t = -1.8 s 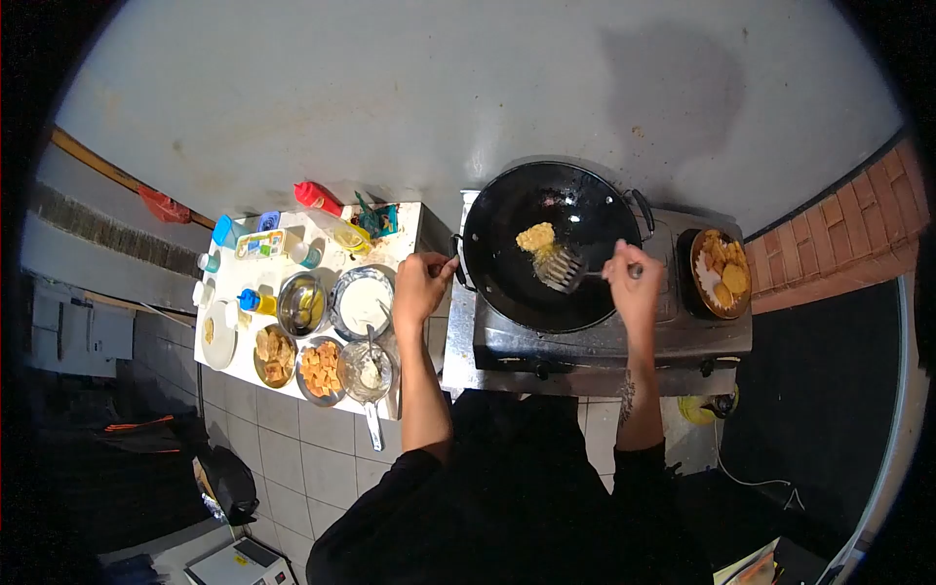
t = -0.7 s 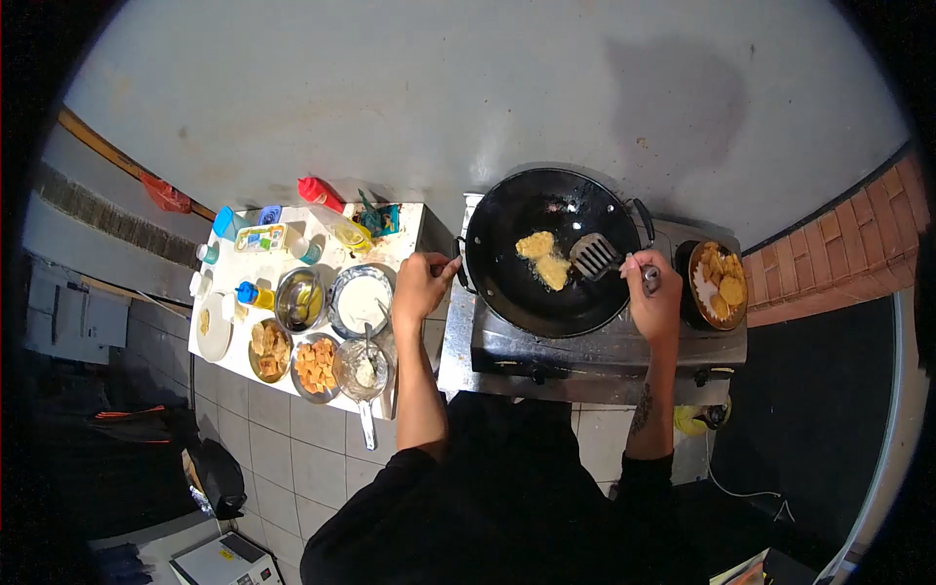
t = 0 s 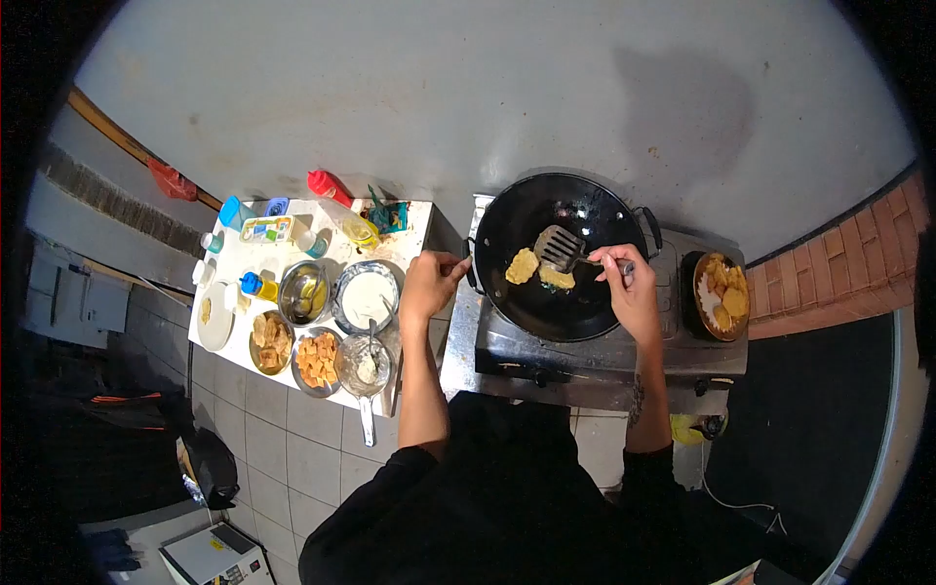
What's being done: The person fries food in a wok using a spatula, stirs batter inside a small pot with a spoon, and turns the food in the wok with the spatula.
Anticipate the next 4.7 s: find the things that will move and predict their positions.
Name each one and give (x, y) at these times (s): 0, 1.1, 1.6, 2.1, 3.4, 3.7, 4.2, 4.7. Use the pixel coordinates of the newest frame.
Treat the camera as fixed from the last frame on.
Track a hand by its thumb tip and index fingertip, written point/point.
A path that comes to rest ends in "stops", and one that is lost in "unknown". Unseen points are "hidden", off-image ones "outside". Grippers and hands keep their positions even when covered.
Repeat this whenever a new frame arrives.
metal slotted spatula: (578, 256) (585, 289) (573, 274) (557, 270) (578, 302) (584, 299) (588, 299) (586, 289)
golden battered fritter: (522, 266) (538, 265) (525, 260) (512, 257) (545, 280) (553, 280) stops
golden battered fritter: (556, 275) (569, 264) (558, 246) (555, 269) (553, 250) stops
right hand: (604, 257)/(600, 256) (595, 287)/(599, 289) (589, 277)/(590, 277) (577, 277)/(577, 276) (620, 278)/(613, 301) (630, 272)/(624, 294) (632, 262)/(634, 289) (624, 259)/(629, 282)

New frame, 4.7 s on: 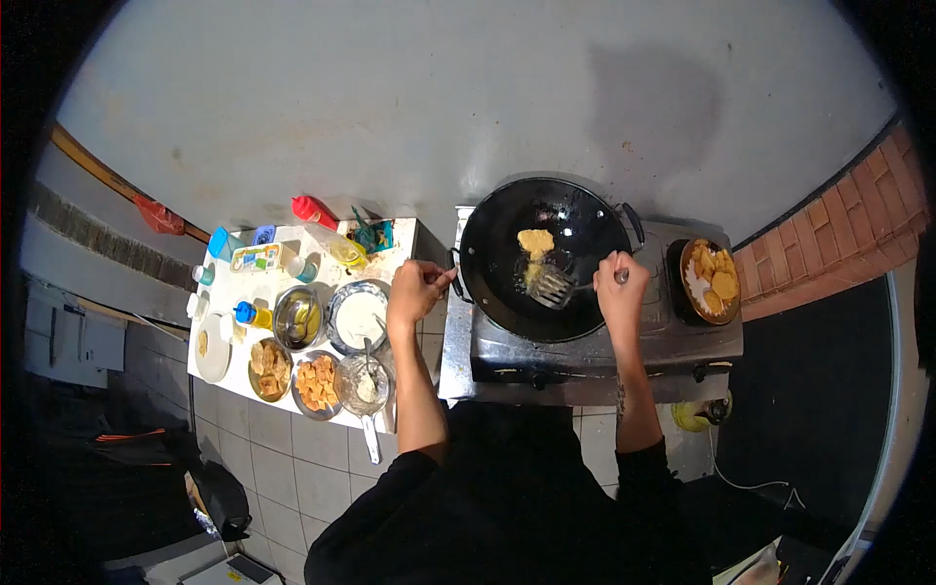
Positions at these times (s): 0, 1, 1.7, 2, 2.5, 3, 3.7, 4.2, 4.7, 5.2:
right hand: (607, 255)/(614, 276) (620, 244)/(626, 264) (587, 281)/(607, 292) (584, 288)/(604, 295) (603, 262)/(607, 269) (590, 274)/(593, 279) (625, 258)/(624, 297) (619, 255)/(611, 291) (611, 265)/(603, 302) (601, 257)/(591, 291)

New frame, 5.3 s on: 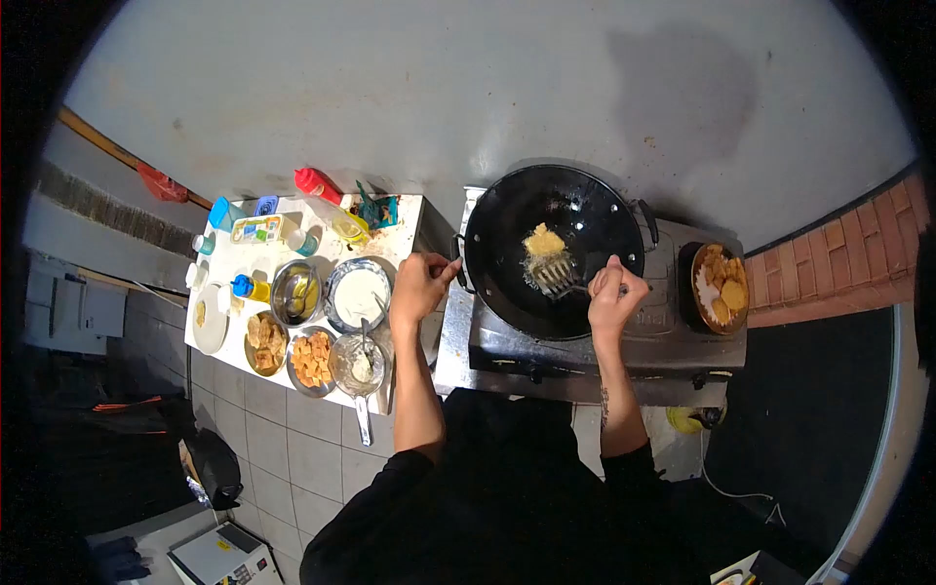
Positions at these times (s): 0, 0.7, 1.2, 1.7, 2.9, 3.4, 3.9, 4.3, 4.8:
metal slotted spatula: (572, 284) (599, 288) (552, 310) (541, 317) (556, 272) (584, 277) (608, 296) (611, 296) (615, 293)
golden battered fritter: (548, 269) (570, 278) (544, 296) (526, 307) (530, 281) (541, 291) (567, 296) (572, 291) (572, 288)
right hand: (614, 258)/(600, 292) (635, 264)/(634, 301) (522, 375)/(544, 378) (552, 376)/(578, 369) (657, 233)/(614, 277) (688, 265)/(667, 301) (715, 310)/(693, 333) (716, 312)/(692, 335) (728, 316)/(701, 334)

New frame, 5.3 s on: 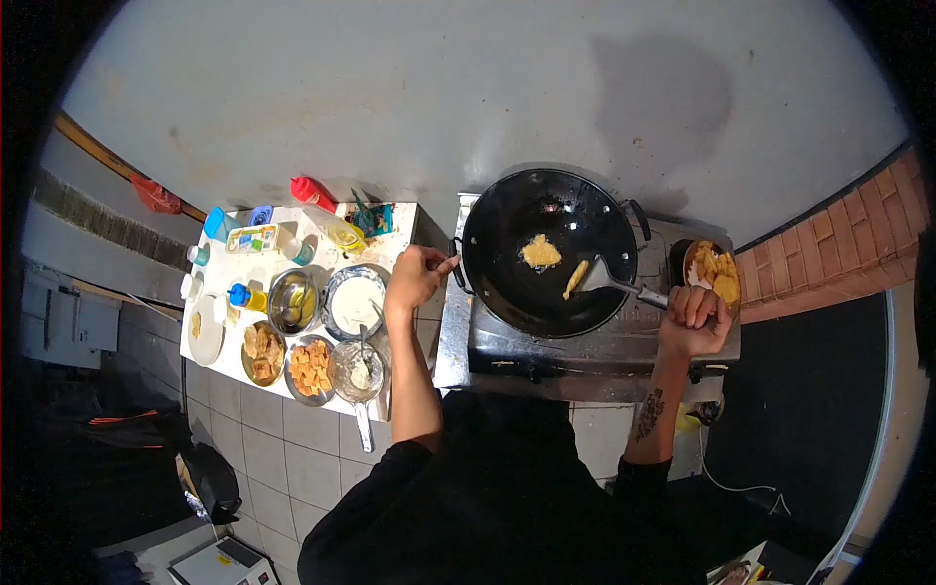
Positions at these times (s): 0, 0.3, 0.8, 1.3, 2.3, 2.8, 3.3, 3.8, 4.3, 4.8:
metal slotted spatula: (614, 284) (612, 296) (619, 290) (617, 316) (620, 299) (632, 290) (634, 289) (631, 282) (600, 311) (607, 287)
golden battered fritter: (575, 278) (577, 280) (578, 281) (577, 285) (584, 263) (583, 260) (584, 264) (579, 262) (539, 305) (557, 291)
right hand: (725, 303)/(700, 324) (706, 305)/(690, 329) (684, 297)/(692, 310) (660, 339)/(661, 307) (675, 334)/(669, 312) (685, 328)/(670, 298) (677, 326)/(662, 296) (679, 322)/(664, 291) (654, 330)/(652, 314) (654, 316)/(656, 304)

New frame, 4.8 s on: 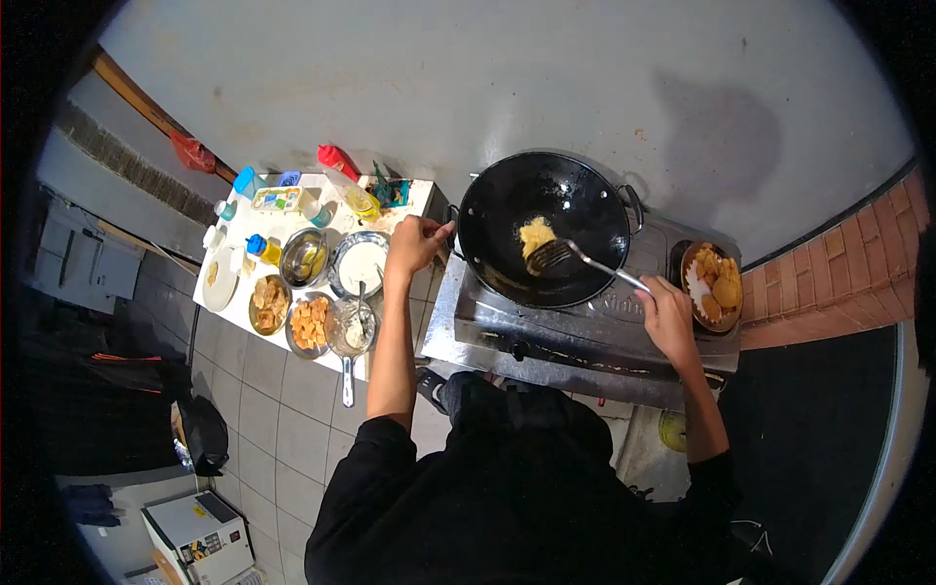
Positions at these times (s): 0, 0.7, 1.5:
metal slotted spatula: (589, 260) (609, 259) (620, 262)
golden battered fritter: (540, 259) (561, 233) (566, 261)
right hand: (636, 294)/(639, 283) (652, 307)/(655, 287) (669, 312)/(665, 285)

